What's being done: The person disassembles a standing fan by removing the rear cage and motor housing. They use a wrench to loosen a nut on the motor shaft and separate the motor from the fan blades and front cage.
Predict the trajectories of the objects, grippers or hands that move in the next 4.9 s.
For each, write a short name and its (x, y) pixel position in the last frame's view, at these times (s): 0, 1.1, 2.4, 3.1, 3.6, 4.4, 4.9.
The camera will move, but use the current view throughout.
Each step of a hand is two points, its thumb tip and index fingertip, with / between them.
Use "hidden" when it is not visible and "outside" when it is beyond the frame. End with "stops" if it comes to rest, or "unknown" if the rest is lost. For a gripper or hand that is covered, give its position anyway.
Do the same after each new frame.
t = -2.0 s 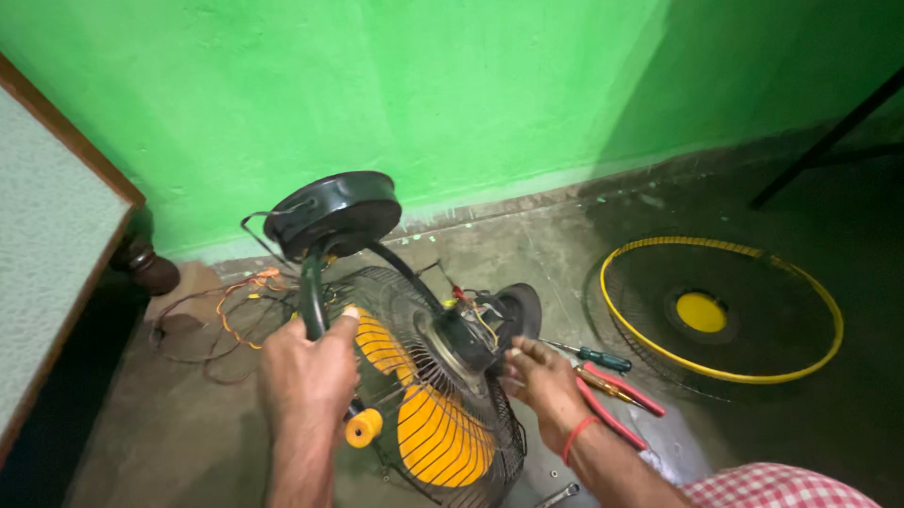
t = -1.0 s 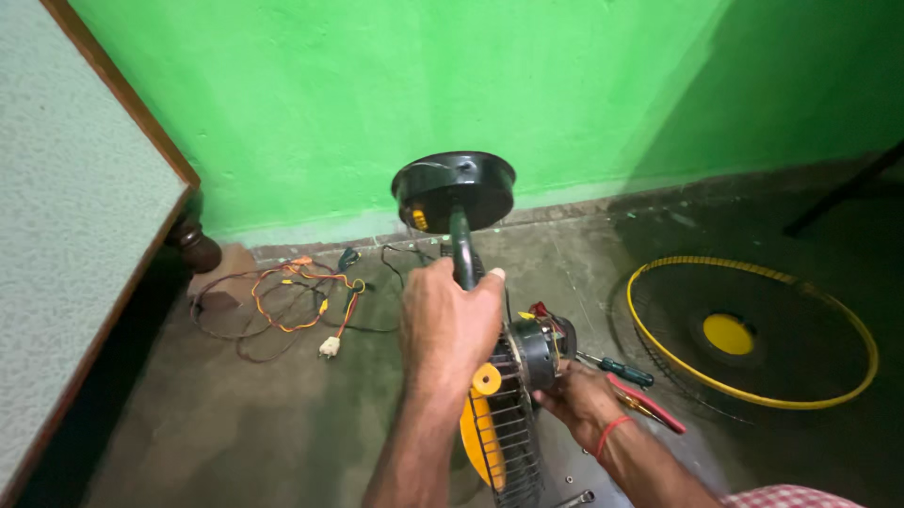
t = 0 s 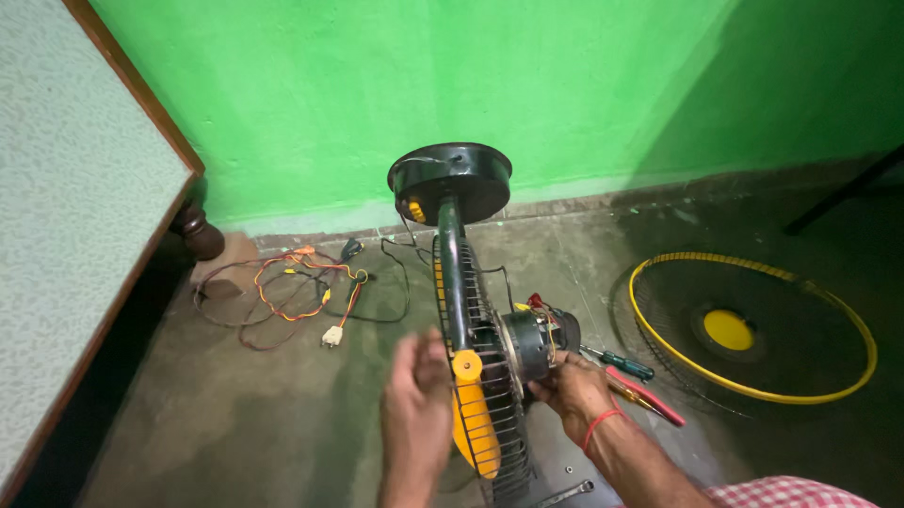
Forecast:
black fan with yellow blades: (473, 322) (517, 318) (462, 317) (469, 318) (468, 312) (464, 308) (455, 308)
left hand: (439, 350)/(428, 339) (511, 421)/(518, 388) (482, 423)/(496, 403) (487, 416)/(490, 394) (487, 415)/(490, 393) (488, 427)/(491, 405) (489, 431)/(492, 409)

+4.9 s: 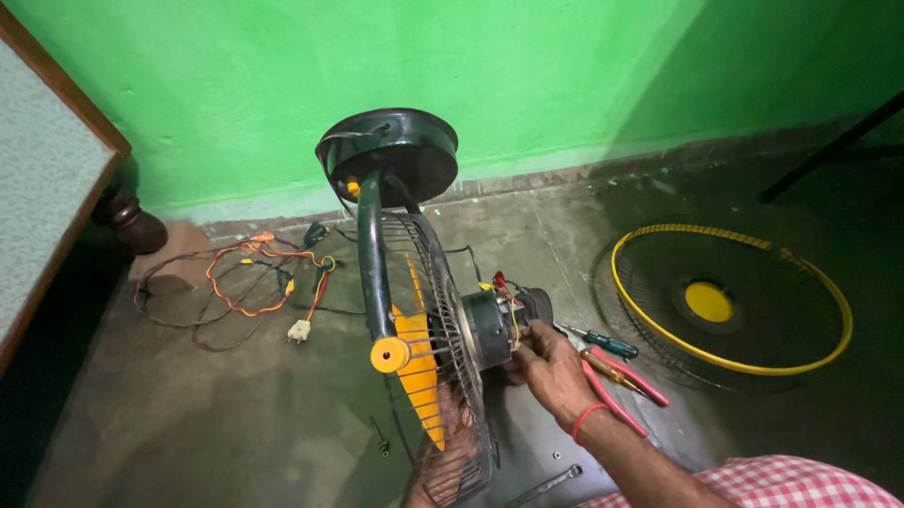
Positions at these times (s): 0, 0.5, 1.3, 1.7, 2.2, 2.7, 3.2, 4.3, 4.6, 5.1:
black fan with yellow blades: (421, 294) (425, 296) (427, 291) (431, 291) (433, 290) (434, 290) (442, 284) (442, 284) (443, 285) (433, 284)
left hand: (462, 420)/(465, 396) (465, 424)/(468, 399) (467, 427)/(469, 400) (470, 430)/(471, 403) (476, 417)/(457, 382) (476, 419)/(456, 385) (490, 413)/(456, 381) (485, 410)/(468, 383) (486, 411)/(465, 382) (483, 411)/(461, 376)

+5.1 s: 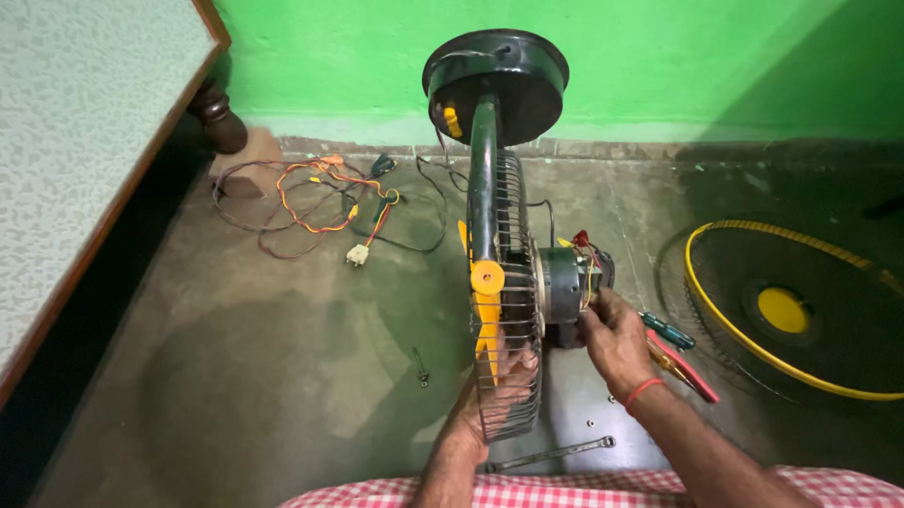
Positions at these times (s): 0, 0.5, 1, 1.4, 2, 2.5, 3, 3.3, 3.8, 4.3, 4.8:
black fan with yellow blades: (504, 233) (508, 233) (500, 231) (503, 232) (499, 233) (506, 231) (497, 234) (498, 229) (500, 230) (482, 233) (491, 235)
left hand: (535, 364)/(512, 329) (537, 366)/(509, 331) (531, 363)/(511, 331) (536, 363)/(524, 345) (525, 364)/(518, 341) (537, 363)/(505, 326) (528, 360)/(511, 330) (534, 356)/(527, 346) (534, 360)/(526, 334) (518, 368)/(515, 347) (518, 371)/(499, 340)

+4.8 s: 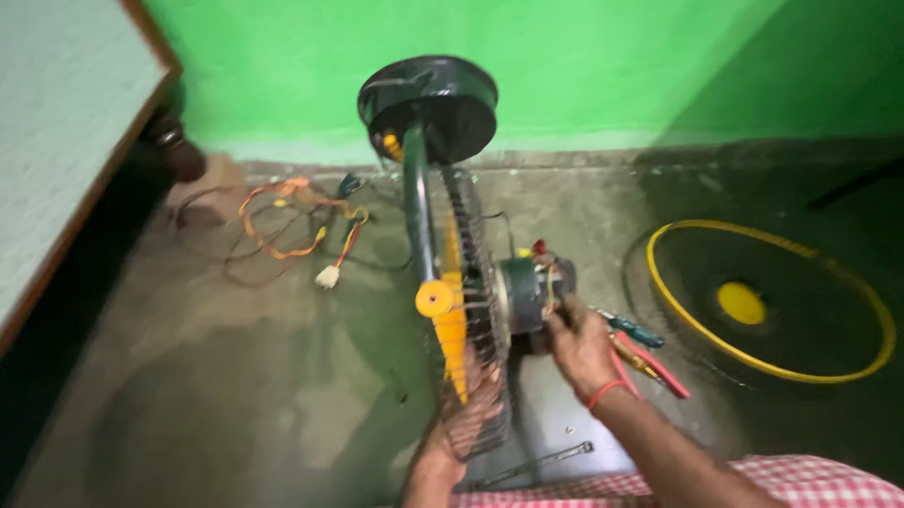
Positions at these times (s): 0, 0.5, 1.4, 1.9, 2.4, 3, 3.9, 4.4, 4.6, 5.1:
left hand: (490, 385)/(472, 354) (475, 394)/(475, 368) (481, 391)/(483, 366) (481, 391)/(485, 367) (481, 391)/(481, 362) (487, 388)/(486, 361) (487, 383)/(483, 354) (489, 386)/(483, 356) (488, 386)/(485, 358) (484, 387)/(486, 369)

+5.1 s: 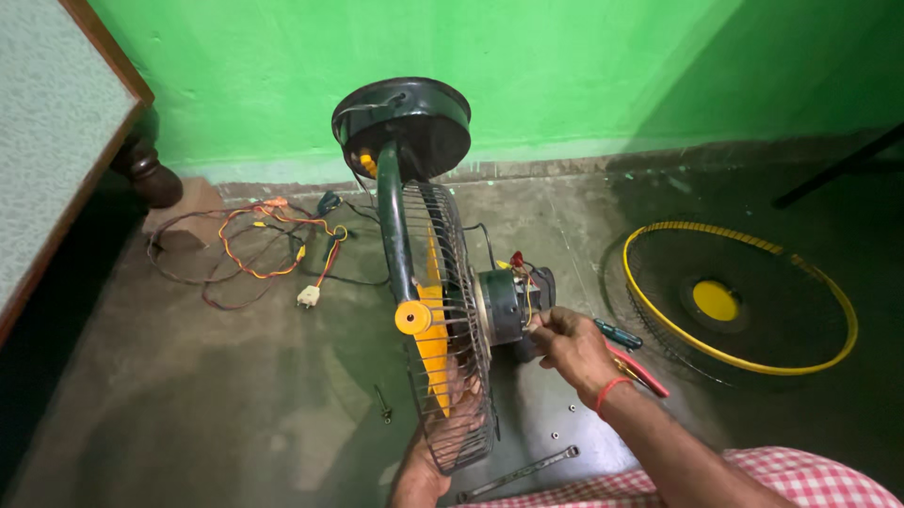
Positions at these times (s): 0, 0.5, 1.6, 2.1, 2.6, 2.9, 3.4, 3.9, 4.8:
metal ring wrench: (518, 474) (518, 474) (518, 474) (518, 474) (519, 480) (528, 464) (591, 396) (594, 379) (577, 387)
left hand: (472, 400)/(474, 382) (474, 396)/(472, 376) (473, 399)/(467, 369) (471, 401)/(462, 371) (456, 405)/(467, 384) (466, 405)/(467, 383) (450, 408)/(458, 386) (466, 386)/(464, 356) (446, 406)/(452, 377)
right hand: (532, 327)/(530, 333) (530, 332)/(530, 333) (529, 323)/(521, 326) (535, 390)/(531, 391) (540, 482)/(530, 460) (543, 462)/(527, 449) (578, 403)/(572, 393) (561, 384)/(562, 376) (540, 392)/(551, 380)

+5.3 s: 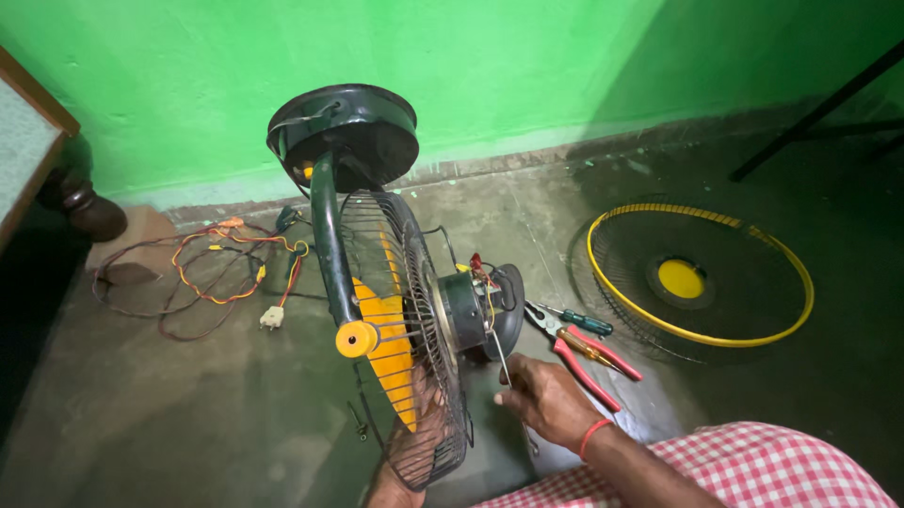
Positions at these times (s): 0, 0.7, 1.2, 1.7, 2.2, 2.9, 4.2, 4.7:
left hand: (416, 412)/(422, 383) (415, 412)/(424, 384) (414, 420)/(420, 389) (417, 417)/(421, 386) (419, 416)/(421, 383) (419, 419)/(422, 388) (429, 414)/(433, 389) (433, 406)/(438, 383)
right hand: (500, 399)/(510, 381) (502, 375)/(492, 368) (504, 356)/(507, 369) (501, 379)/(502, 375) (502, 378)/(500, 373) (497, 381)/(492, 377) stops

